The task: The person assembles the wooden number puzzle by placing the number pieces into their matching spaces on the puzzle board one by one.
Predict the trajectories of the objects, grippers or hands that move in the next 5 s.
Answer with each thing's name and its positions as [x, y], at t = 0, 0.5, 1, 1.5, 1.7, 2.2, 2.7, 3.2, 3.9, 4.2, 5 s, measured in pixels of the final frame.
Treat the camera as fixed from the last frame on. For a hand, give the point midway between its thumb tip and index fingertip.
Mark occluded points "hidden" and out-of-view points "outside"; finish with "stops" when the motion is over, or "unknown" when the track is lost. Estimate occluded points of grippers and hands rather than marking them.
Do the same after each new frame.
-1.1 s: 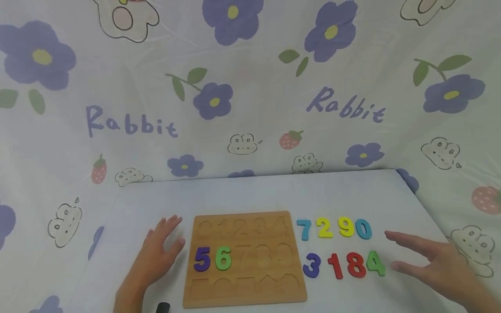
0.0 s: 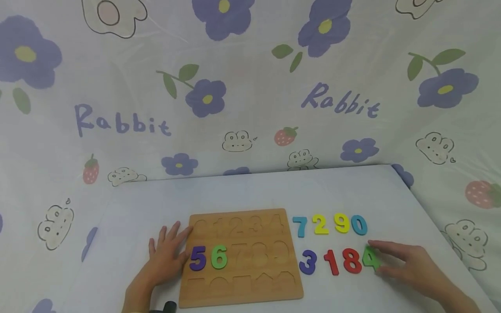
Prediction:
green number 4 piece: [370, 258] [370, 258] [370, 257] [370, 256] [369, 257] [373, 246] [354, 219] [310, 211] [281, 218] [277, 220] [276, 224]
right hand: [363, 249] [362, 249] [361, 249] [360, 249] [360, 249] [366, 237] [349, 214] [310, 207] [283, 212] [279, 214] [276, 218]

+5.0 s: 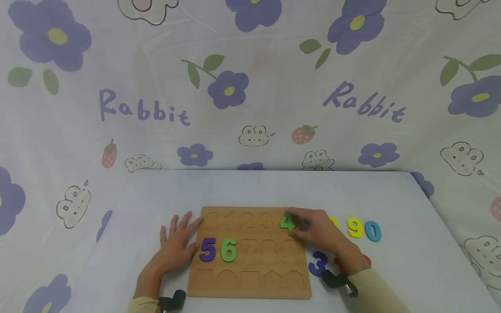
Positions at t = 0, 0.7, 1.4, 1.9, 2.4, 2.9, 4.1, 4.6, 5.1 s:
red number 8 piece: [366, 261] [366, 261] [366, 261] [366, 261] [366, 261] [365, 266] [363, 255] [338, 243] [300, 237]
right hand: [288, 216] [319, 225] [353, 249] [359, 255] [357, 255] [355, 254] [357, 246] [333, 234] [301, 227]

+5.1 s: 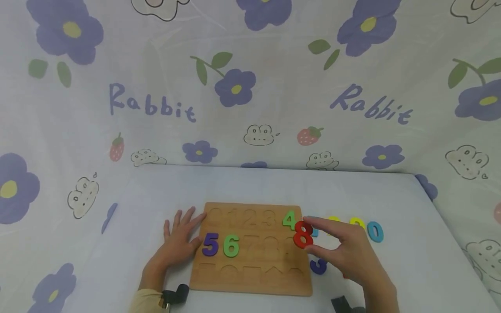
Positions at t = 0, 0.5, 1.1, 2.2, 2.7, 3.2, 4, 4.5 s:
red number 8 piece: [303, 235] [280, 239] [273, 246] stops
right hand: [304, 226] [281, 230] [273, 235] [272, 239] [285, 234] [310, 240] [348, 258] [344, 258]

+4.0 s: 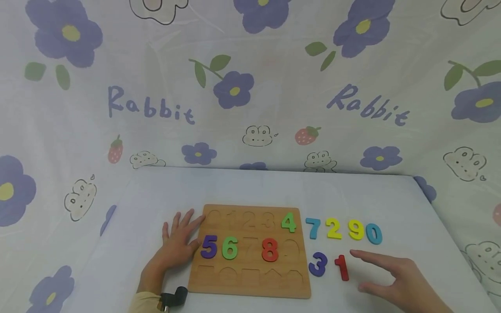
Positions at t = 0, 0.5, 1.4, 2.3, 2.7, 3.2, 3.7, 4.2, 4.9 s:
red number 1 piece: [342, 267] [342, 267] [342, 268] [331, 245] [299, 222] [260, 204] [237, 205] [233, 215] [231, 219]
right hand: [346, 259] [342, 259] [335, 257] [328, 235] [300, 214] [263, 198] [241, 200] [237, 209] [235, 213]

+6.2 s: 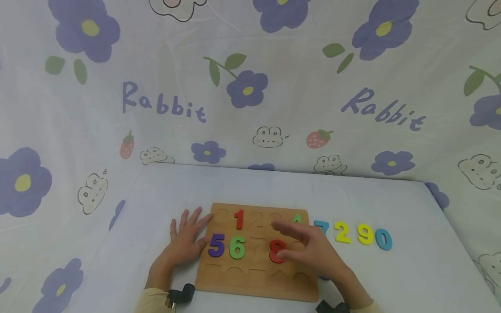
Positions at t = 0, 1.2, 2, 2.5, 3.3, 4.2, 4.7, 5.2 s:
purple number 3 piece: [327, 266] [327, 266] [327, 266] [326, 267] [329, 261] [300, 224] [286, 221] [280, 221]
right hand: [276, 229] [334, 258] [327, 257] [324, 256] [325, 249] [300, 217] [286, 214] [280, 214]

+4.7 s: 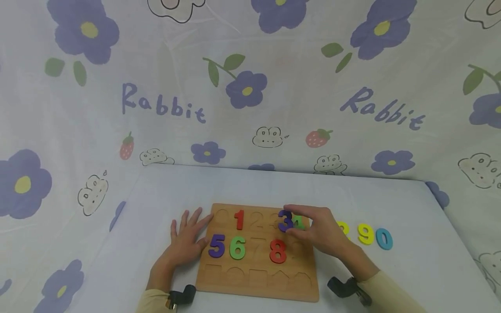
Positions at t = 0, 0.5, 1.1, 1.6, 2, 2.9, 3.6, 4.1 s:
purple number 3 piece: [286, 221] [280, 221] [277, 222] stops
right hand: [286, 214] [280, 214] [276, 215] [277, 215] [300, 220] [366, 228] [388, 231] [377, 229]

